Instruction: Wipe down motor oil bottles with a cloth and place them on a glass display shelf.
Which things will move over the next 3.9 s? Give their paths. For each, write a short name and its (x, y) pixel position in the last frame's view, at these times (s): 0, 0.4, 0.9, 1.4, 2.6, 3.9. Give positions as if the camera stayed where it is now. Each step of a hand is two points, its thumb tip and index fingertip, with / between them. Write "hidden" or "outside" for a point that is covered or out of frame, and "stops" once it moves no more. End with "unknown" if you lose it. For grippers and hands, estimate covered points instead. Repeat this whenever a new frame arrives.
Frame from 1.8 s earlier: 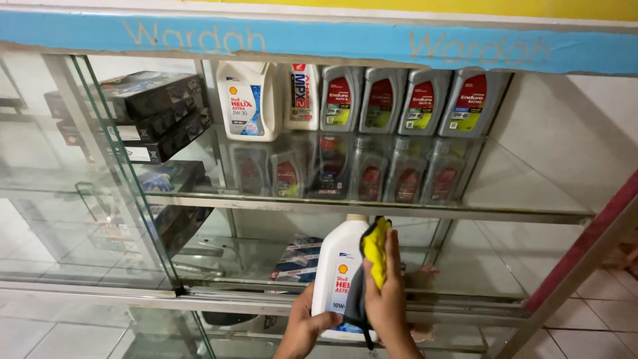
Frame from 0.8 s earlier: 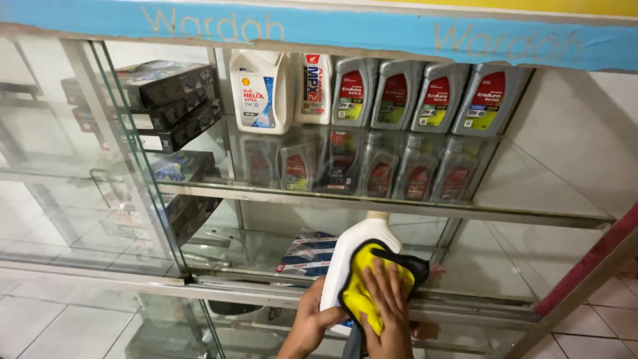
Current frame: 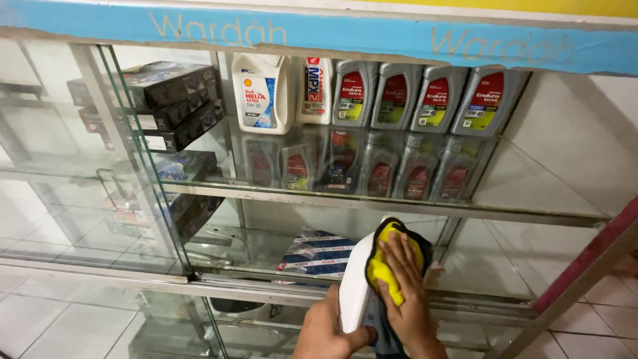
white Shell Helix 10W-30 oil bottle: (367, 292) (358, 294) (350, 284) (335, 293) (339, 314) (356, 335)
yellow and gray cloth: (395, 271) (393, 281) (387, 308) (380, 335) (359, 316) (389, 308)
left hand: (368, 335)/(353, 294) (357, 338)/(344, 292) (349, 322)/(341, 290) (346, 310)/(333, 284) outside/(341, 303) (355, 357)/(353, 335)
right hand: (380, 278)/(383, 244) (383, 290)/(387, 258) unknown

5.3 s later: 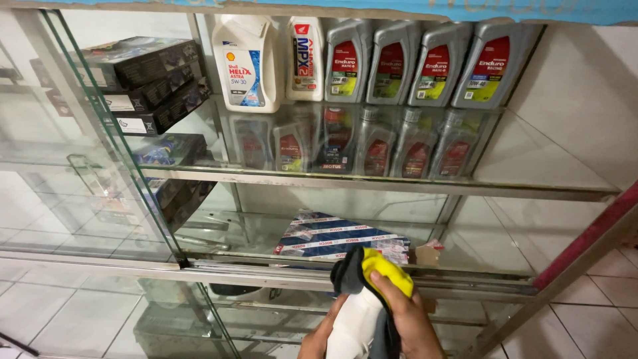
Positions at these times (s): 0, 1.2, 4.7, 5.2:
white Shell Helix 10W-30 oil bottle: (357, 325) (308, 294) (330, 295) (333, 309)
yellow and gray cloth: (377, 282) (375, 315) hidden (406, 292)
left hand: (349, 331)/(345, 292) (325, 303)/(312, 281) (331, 308)/(329, 284) (350, 333)/(330, 299)
right hand: (377, 274)/(371, 267) (376, 315)/(378, 286) unknown

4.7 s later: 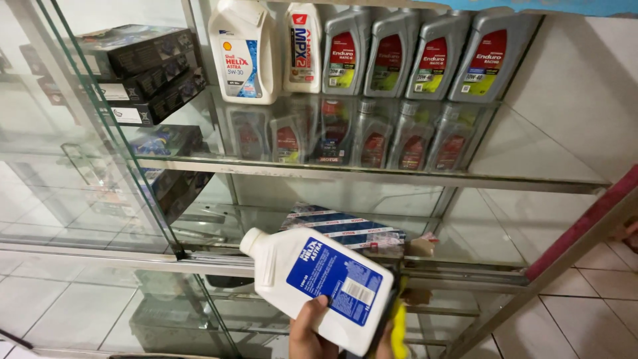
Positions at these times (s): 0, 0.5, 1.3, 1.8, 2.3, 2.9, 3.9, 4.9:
white Shell Helix 10W-30 oil bottle: (321, 287) (325, 302) (326, 299) (323, 303) (322, 303) (323, 283) (311, 276) (337, 286)
yellow and gray cloth: hidden (398, 284) (356, 280) (355, 292) (361, 294) (388, 321) (345, 311) (385, 296)
left hand: (322, 300)/(321, 277) (342, 326)/(322, 291) (341, 334)/(326, 278) (331, 332)/(322, 283) (342, 340)/(328, 283) (319, 301)/(316, 272) (309, 295)/(317, 278) (329, 303)/(339, 276)

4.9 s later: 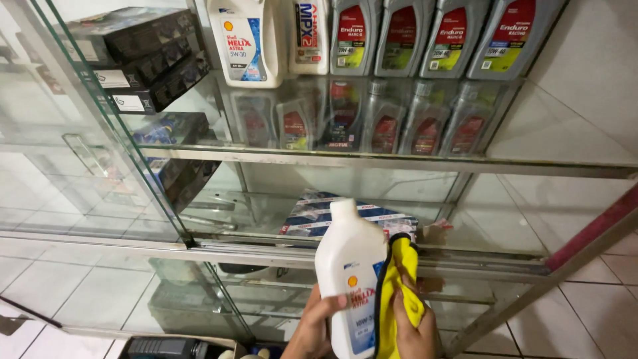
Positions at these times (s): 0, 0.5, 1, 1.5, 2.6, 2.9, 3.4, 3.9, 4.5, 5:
white Shell Helix 10W-30 oil bottle: (351, 284) (360, 274) (346, 278) (356, 282) (338, 247) (339, 243) (338, 248) stops
yellow and gray cloth: (401, 294) hidden hidden hidden (354, 253) (330, 249) (363, 277) (349, 239) (357, 285) (354, 242)
left hand: (342, 302)/(353, 274) (335, 278)/(337, 261) (334, 302)/(327, 271) (350, 315)/(333, 267) (334, 287)/(316, 227) (333, 290)/(328, 251) (331, 284)/(319, 229) (336, 289)/(324, 230) (326, 287)/(317, 228) (336, 290)/(322, 226)

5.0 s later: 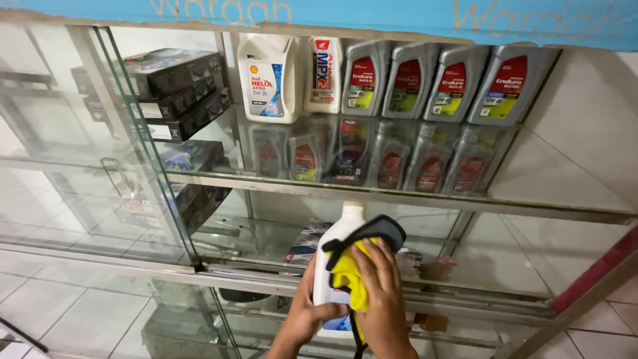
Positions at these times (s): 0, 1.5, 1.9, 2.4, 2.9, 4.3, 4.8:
white Shell Helix 10W-30 oil bottle: (345, 274) (349, 276) (352, 275) (351, 279) (352, 276) (358, 290) (350, 311)
yellow and gray cloth: (361, 264) (368, 285) (369, 290) (371, 297) (368, 294) hidden hidden
left hand: (341, 311)/(329, 247) (344, 314)/(332, 250) (343, 314)/(334, 247) (341, 315)/(333, 250) (337, 313)/(334, 248) (341, 331)/(334, 258) (339, 358)/(329, 275)
right hand: (362, 291)/(357, 248) (371, 305)/(380, 254) (372, 317)/(378, 268) (368, 318)/(373, 279) (365, 315)/(368, 276) unknown

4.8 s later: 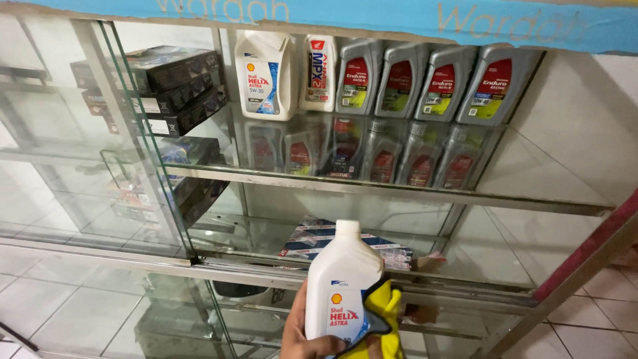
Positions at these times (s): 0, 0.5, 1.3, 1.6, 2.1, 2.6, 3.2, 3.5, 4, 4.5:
white Shell Helix 10W-30 oil bottle: (344, 303) (354, 312) (356, 319) (350, 325) outside outside (352, 333) (359, 308) (344, 290) (346, 296)
yellow and gray cloth: hidden hidden (390, 349) outside outside (377, 354) outside (392, 303) (371, 312) (381, 276)
left hand: (334, 348)/(324, 269) (334, 351)/(331, 279) outside/(326, 292) outside/(323, 302) outside/(329, 346) outside/(322, 333) (340, 354)/(322, 305) (346, 330)/(328, 282) (333, 310)/(315, 270) (339, 326)/(322, 274)

